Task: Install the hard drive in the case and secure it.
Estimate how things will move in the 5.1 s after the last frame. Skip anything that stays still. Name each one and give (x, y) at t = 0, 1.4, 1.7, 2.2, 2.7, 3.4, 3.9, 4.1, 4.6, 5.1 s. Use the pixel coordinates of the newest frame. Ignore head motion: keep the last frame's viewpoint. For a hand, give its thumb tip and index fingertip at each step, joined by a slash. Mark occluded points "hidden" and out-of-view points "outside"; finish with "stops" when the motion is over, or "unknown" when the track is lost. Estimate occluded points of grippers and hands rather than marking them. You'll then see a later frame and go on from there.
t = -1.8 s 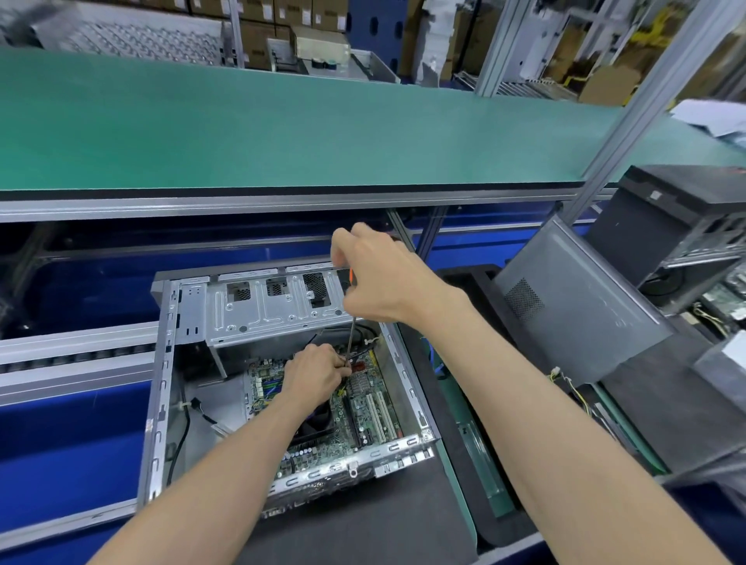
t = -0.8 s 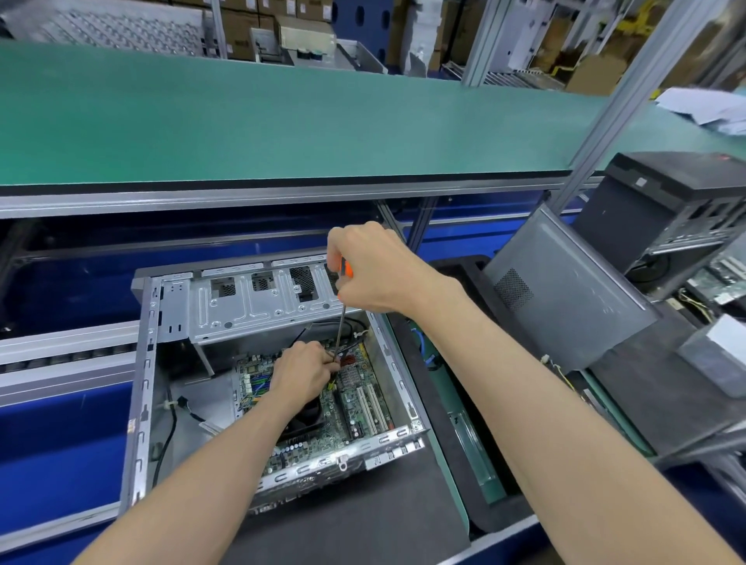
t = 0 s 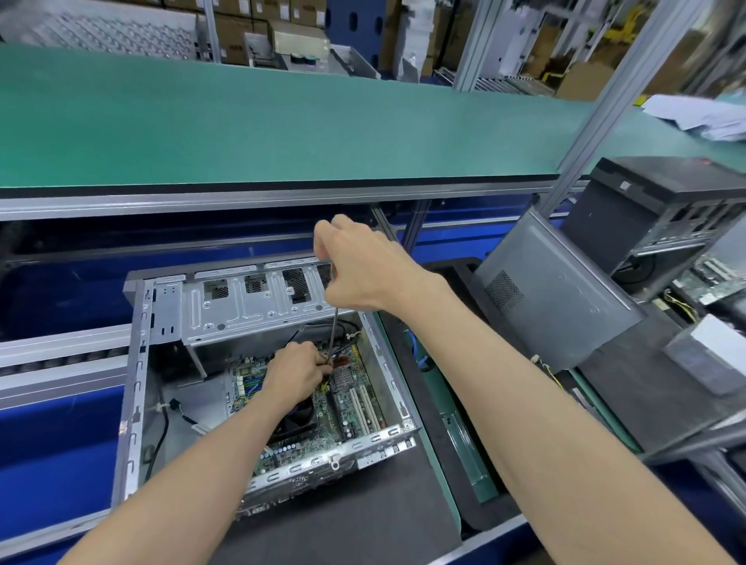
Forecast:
orange and black screwdriver: (337, 297) (339, 294) (343, 297) (335, 298) (335, 297) (336, 297) (328, 296) (337, 294) (325, 290) (348, 269)
left hand: (329, 364)/(324, 363) (318, 363)/(323, 363) (322, 362)/(326, 361) (316, 365)/(323, 361) (318, 361)/(324, 359) (318, 363)/(325, 358) (319, 361)/(323, 359) (318, 363)/(325, 358) (328, 356)/(322, 365) (279, 343)/(287, 355)
right hand: (334, 279)/(328, 257) (337, 273)/(328, 259) (332, 269)/(339, 254) (332, 279)/(323, 260) (329, 268)/(333, 263) (333, 271)/(326, 256) (327, 280)/(312, 262) (339, 270)/(328, 253) (303, 294)/(325, 295) (333, 315)/(329, 338)

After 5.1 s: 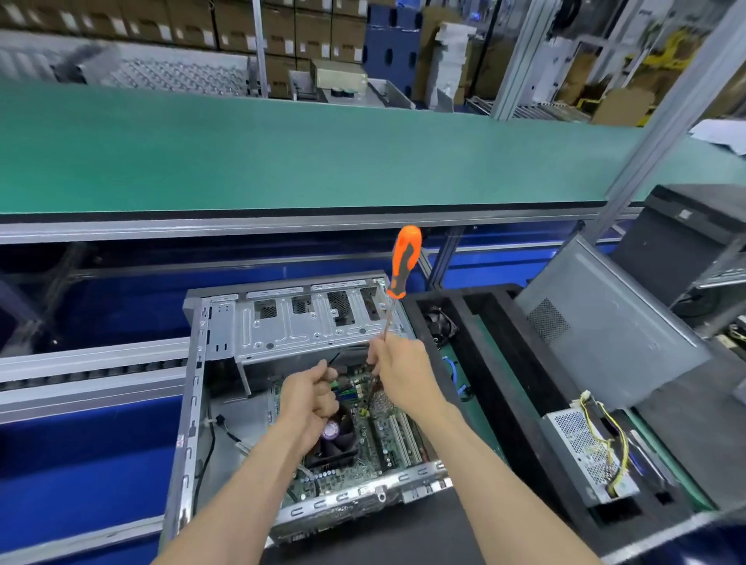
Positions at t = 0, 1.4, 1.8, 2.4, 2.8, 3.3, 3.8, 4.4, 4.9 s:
orange and black screwdriver: (396, 294) (430, 257) (431, 255) (444, 242) (423, 255) (429, 294) (422, 304) (424, 309) (420, 312)
left hand: (325, 364)/(333, 377) (334, 374)/(343, 369) (333, 368)/(340, 368) (329, 357)/(349, 370) (387, 354)/(387, 346) (409, 367)/(406, 362) (412, 376)/(405, 373) stops
right hand: (380, 339)/(376, 363) (382, 302)/(367, 330) (380, 300)/(365, 327) (391, 290)/(376, 318) (394, 305)/(387, 331) (410, 277)/(421, 274) (407, 285)/(429, 293) (408, 290)/(431, 299) (415, 284)/(431, 273)

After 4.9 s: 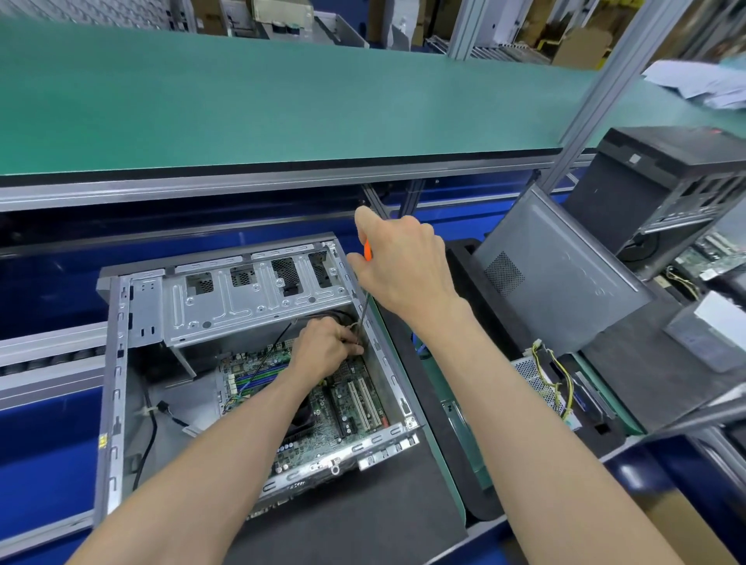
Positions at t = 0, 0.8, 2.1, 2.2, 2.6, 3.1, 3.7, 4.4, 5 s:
left hand: (365, 348)/(359, 341) (349, 348)/(347, 339) (315, 378)/(326, 375) stops
right hand: (358, 248)/(373, 235) (360, 247)/(376, 245) (366, 268)/(365, 248) (368, 265)/(362, 248) (361, 266)/(357, 244) (366, 251)/(368, 242) (362, 250)/(376, 247) (365, 236)/(375, 241) (357, 254)/(359, 241)

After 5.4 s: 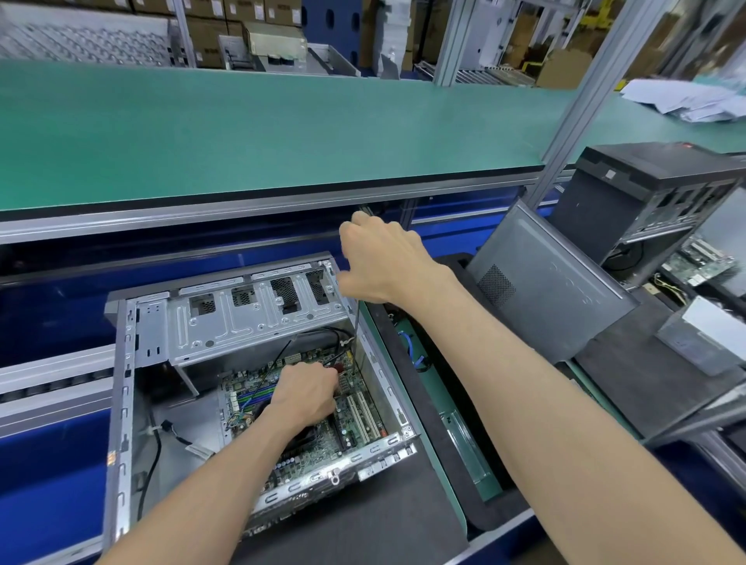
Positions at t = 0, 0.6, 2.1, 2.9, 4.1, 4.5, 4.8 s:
orange and black screwdriver: (358, 295) (353, 296) (361, 299) (359, 296) (355, 296) (350, 286) (348, 308)
left hand: (318, 390)/(327, 389) (316, 392)/(320, 394) (318, 391)/(327, 389) (318, 390)/(326, 390) (318, 392)/(325, 396) (315, 380)/(334, 375) (300, 372)/(312, 371)
right hand: (348, 264)/(353, 256) (352, 270)/(347, 259) (355, 262)/(363, 250) (354, 256)/(364, 256) (359, 272)/(349, 250) (339, 288)/(360, 288) (334, 321)/(347, 333)

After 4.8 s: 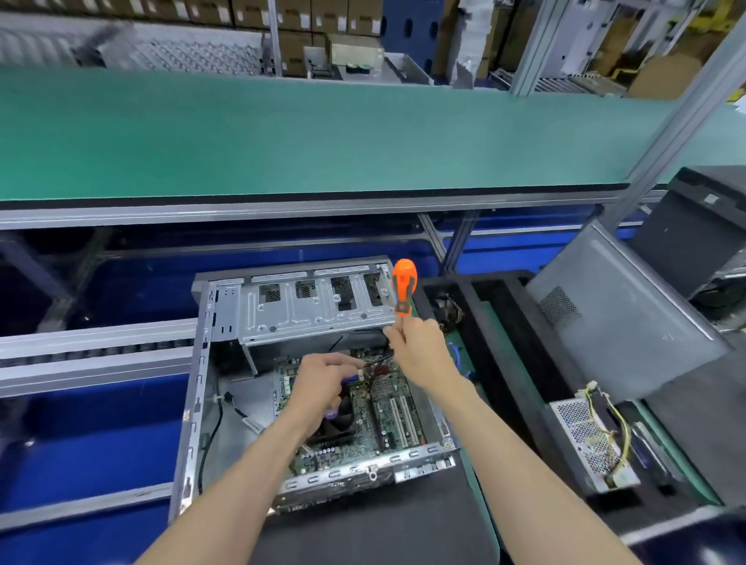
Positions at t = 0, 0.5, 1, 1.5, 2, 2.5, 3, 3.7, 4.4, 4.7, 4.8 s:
orange and black screwdriver: (402, 312) (405, 256) (388, 251) (405, 238) (401, 242) (403, 242) (399, 241) (401, 240) (294, 263) (296, 273) (295, 275)
left hand: (350, 368)/(361, 368) (307, 348)/(330, 345) (308, 382)/(334, 342) (309, 352)/(334, 353) (307, 347)/(323, 350) (297, 344)/(316, 343) (286, 339)/(308, 336) (282, 337)/(305, 337) (293, 360)/(293, 349) (288, 361)/(286, 354) (285, 360)/(282, 354)
right hand: (387, 324)/(398, 337) (368, 276)/(363, 320) (347, 272)/(334, 316) (362, 259)/(350, 298) (361, 258)/(347, 297) (360, 258)/(343, 296) (353, 257)/(336, 293) (352, 258)/(336, 295) (273, 290)/(279, 328) (269, 281)/(287, 300) (275, 276)/(289, 287)

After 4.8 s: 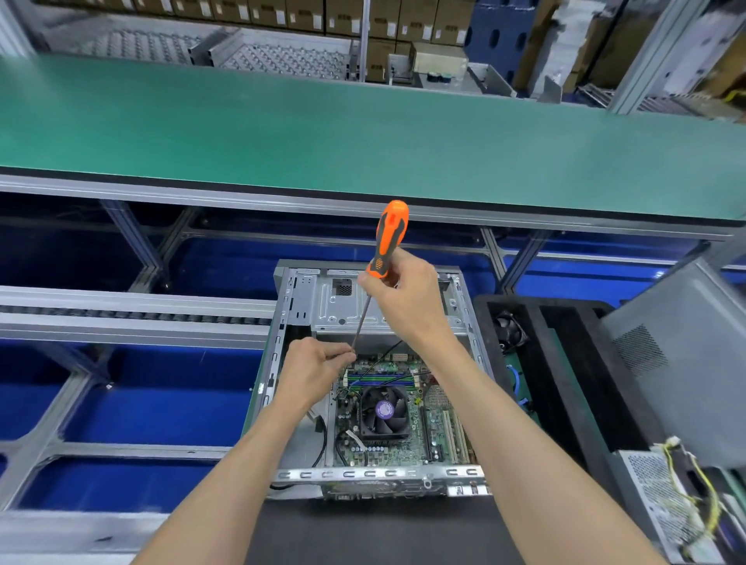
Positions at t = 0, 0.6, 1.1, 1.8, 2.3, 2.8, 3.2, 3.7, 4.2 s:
orange and black screwdriver: (377, 274) (363, 283) (360, 289) (353, 297) (350, 304) (345, 313) (345, 313) (347, 312) (352, 315)
left hand: (352, 353)/(349, 347) (346, 362)/(341, 356) (346, 364)/(342, 359) (342, 367)/(339, 361) (323, 392)/(337, 382) (323, 395)/(336, 384) (322, 399)/(336, 385) (330, 402)/(325, 391) (326, 402)/(336, 391)
right hand: (363, 272)/(375, 284) (342, 266)/(362, 281) (337, 271)/(359, 285) (340, 282)/(342, 263) (347, 276)/(357, 272) (334, 278)/(341, 269) (342, 292)/(343, 280) (346, 278)/(353, 277) (344, 272)/(362, 275)

